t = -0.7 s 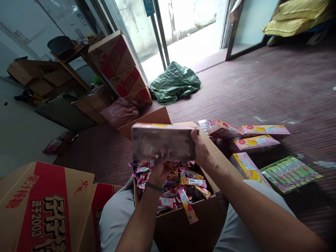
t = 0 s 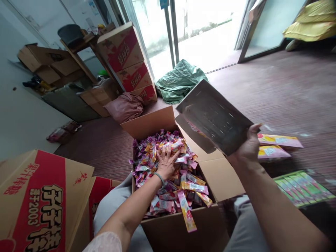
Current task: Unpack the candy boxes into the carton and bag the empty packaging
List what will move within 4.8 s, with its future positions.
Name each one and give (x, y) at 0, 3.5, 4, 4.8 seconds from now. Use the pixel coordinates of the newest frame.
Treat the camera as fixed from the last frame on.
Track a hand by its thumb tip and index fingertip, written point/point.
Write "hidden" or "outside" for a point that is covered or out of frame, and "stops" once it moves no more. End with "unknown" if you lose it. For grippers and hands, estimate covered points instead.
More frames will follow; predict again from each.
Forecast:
left hand: (177, 164)/(179, 149) (144, 152)/(134, 148) (218, 198)/(214, 179) (225, 198)/(223, 184)

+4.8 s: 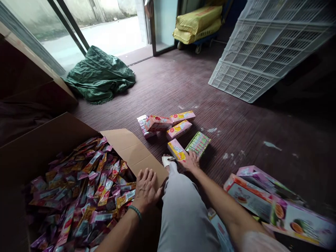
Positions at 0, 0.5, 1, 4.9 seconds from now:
pink and yellow candy box: (178, 150) (188, 150) (115, 158) (50, 181)
left hand: (160, 188)/(158, 174) (161, 187)/(159, 174) (38, 215)/(84, 172) outside
right hand: (181, 159)/(186, 153) (189, 152)/(194, 148) unknown

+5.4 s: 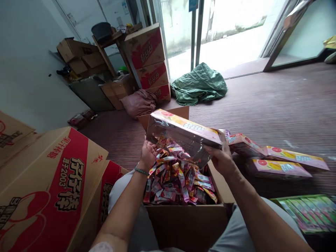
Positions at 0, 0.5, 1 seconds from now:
pink and yellow candy box: (184, 136) (178, 141) (183, 136)
left hand: (147, 139)/(157, 138) (154, 142)/(158, 137) (161, 141)/(163, 139)
right hand: (205, 146)/(211, 129) (201, 147)/(202, 134) (208, 143)/(208, 133)

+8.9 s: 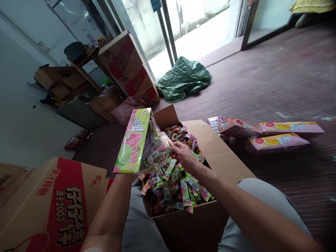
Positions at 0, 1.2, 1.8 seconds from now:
green candy box: (142, 141) (224, 122) (232, 122)
right hand: (168, 143)/(171, 147) (243, 122)/(242, 120) (255, 123)/(255, 120)

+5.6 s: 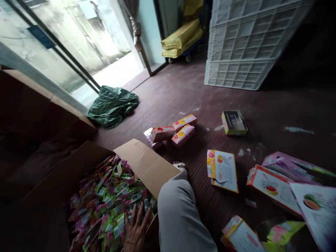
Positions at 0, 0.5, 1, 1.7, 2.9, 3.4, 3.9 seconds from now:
pink and yellow candy box: (183, 134) (183, 134) (183, 134) (183, 134) (183, 134) (182, 135) (185, 147)
left hand: (148, 230)/(149, 209) (158, 246)/(152, 211) (113, 224)/(92, 221) (112, 225)/(106, 217) unknown

